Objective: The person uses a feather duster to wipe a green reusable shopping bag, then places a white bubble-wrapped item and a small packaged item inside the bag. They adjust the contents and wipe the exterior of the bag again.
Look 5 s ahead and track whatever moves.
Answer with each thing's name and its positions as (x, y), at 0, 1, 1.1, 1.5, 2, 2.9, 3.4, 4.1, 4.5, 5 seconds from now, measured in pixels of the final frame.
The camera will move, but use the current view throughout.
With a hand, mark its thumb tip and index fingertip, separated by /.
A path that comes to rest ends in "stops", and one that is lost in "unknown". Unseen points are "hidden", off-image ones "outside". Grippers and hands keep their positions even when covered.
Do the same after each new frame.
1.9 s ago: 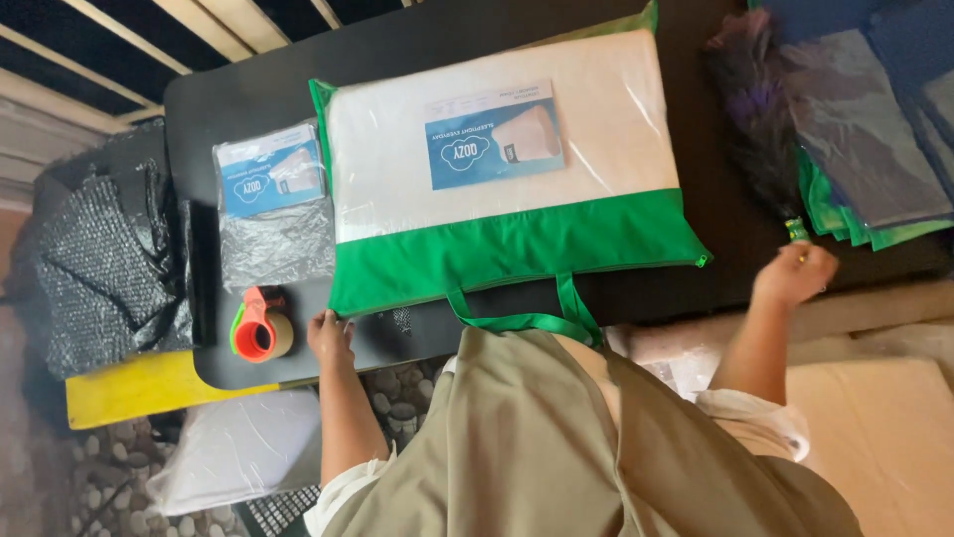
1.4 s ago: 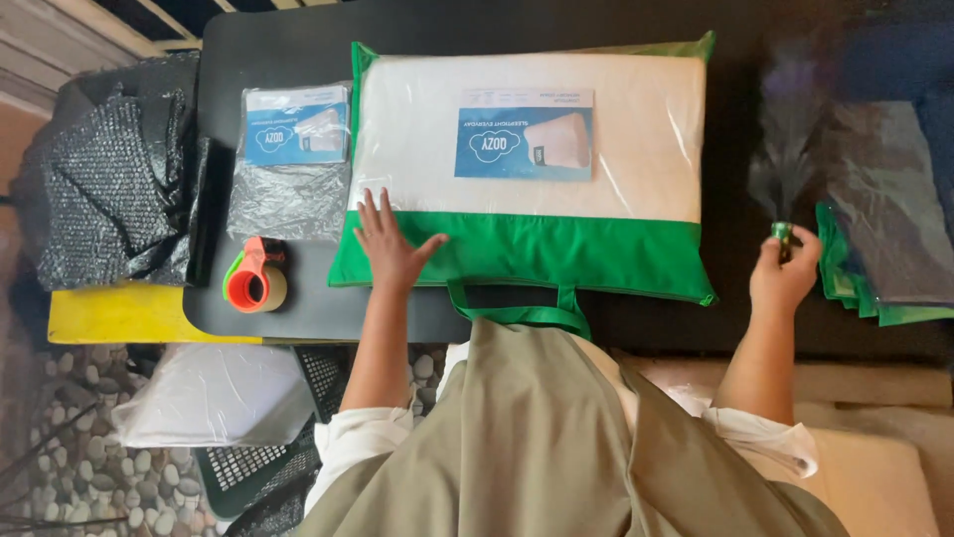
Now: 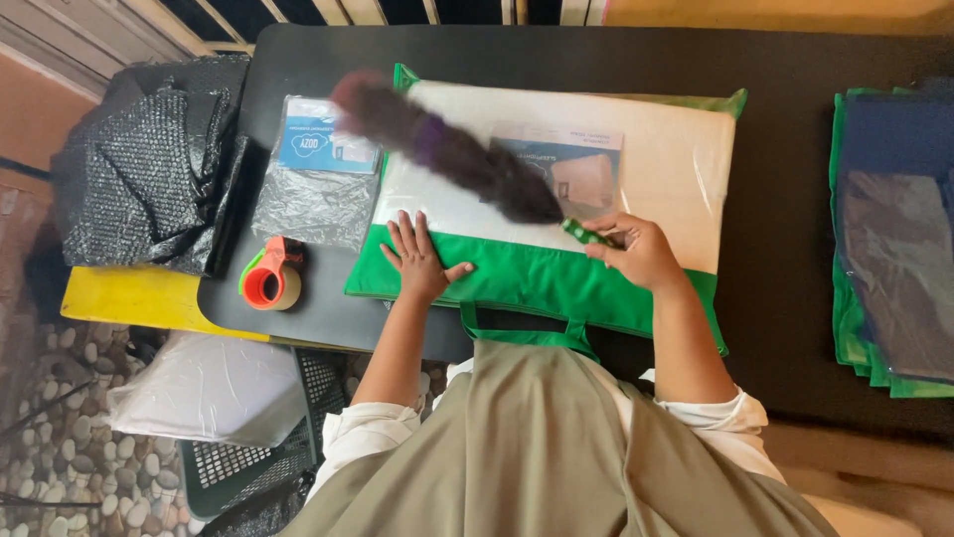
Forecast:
dark feather duster: (470, 161) (637, 142) (669, 142) (588, 188) (555, 225) (750, 181) (782, 206) (822, 223) (835, 220) (835, 220)
green bag with white pillow: (552, 204) (552, 204) (552, 204) (552, 204) (552, 204) (552, 204) (552, 204) (552, 204) (552, 196) (589, 249)
left hand: (476, 269)/(420, 223) (475, 268)/(419, 213) (475, 268)/(418, 212) (474, 267)/(418, 213) (472, 268)/(415, 215) (471, 263)/(417, 214) (472, 263)/(418, 214) (434, 255)/(397, 223) (383, 241)/(374, 245) (262, 213)/(279, 181)
right hand: (585, 249)/(590, 224) (695, 249)/(703, 235) (699, 247)/(710, 233) (689, 268)/(692, 250) (676, 279)/(677, 262) (809, 317)/(809, 308) (798, 297)/(801, 289) (800, 321)/(809, 314) (725, 286)/(714, 284) (896, 356)/(902, 279)

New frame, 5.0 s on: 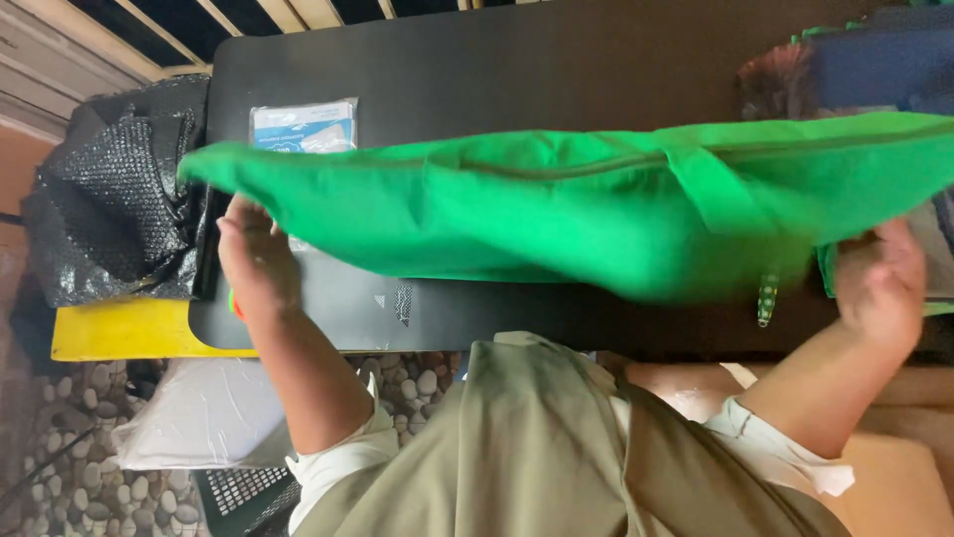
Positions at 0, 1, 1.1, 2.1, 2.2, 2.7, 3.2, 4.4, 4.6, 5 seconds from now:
dark feather duster: (775, 97) (775, 97) (775, 97) (505, 132) (553, 58) (499, 107) (477, 150) (558, 169) (654, 85) (570, 138)
green bag with white pillow: (566, 206) (541, 143) stops
left hand: (237, 216)/(250, 182) (387, 265)/(383, 264) (371, 248)/(351, 242) (373, 252)/(354, 245) (390, 246)/(362, 234) (458, 242)/(401, 211) (568, 377)/(585, 370) outside (571, 433)/(621, 442) (454, 233)/(424, 207)
right hand: (879, 270)/(875, 195) (751, 262)/(782, 243) (761, 276)/(799, 261) (613, 191)/(605, 175) (613, 164)/(609, 148) (603, 175)/(594, 167) (587, 197)/(590, 174) (688, 209)/(682, 194) (706, 178)/(710, 160) (693, 199)/(687, 185)

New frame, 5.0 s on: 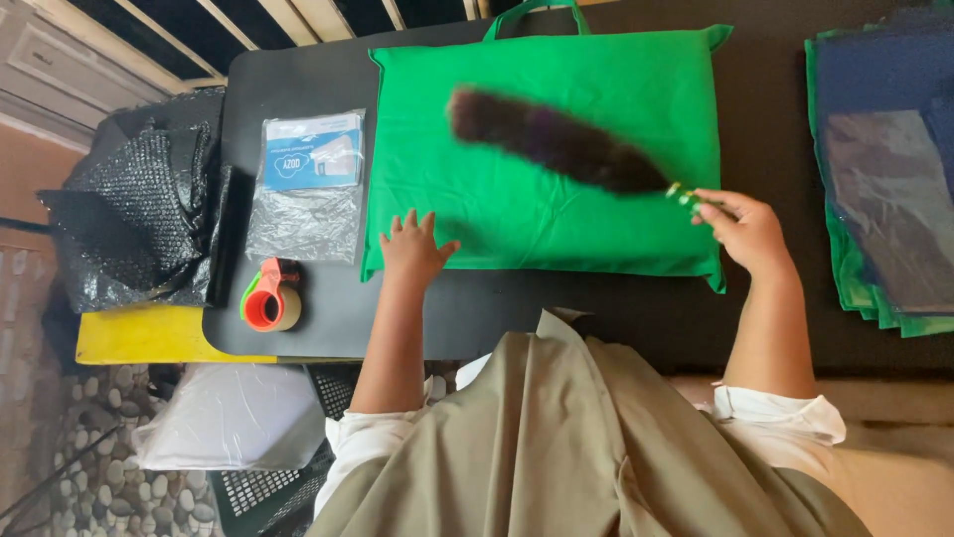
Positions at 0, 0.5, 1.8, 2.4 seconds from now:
dark feather duster: (574, 149) (608, 233) (622, 213) (803, 186)
left hand: (459, 243)/(430, 217) (468, 222)/(435, 181) (467, 216)/(435, 182) (404, 213)/(367, 206)
right hand: (702, 209)/(696, 195) (758, 275)/(745, 260) (768, 271)/(756, 256) (802, 289)/(832, 276)

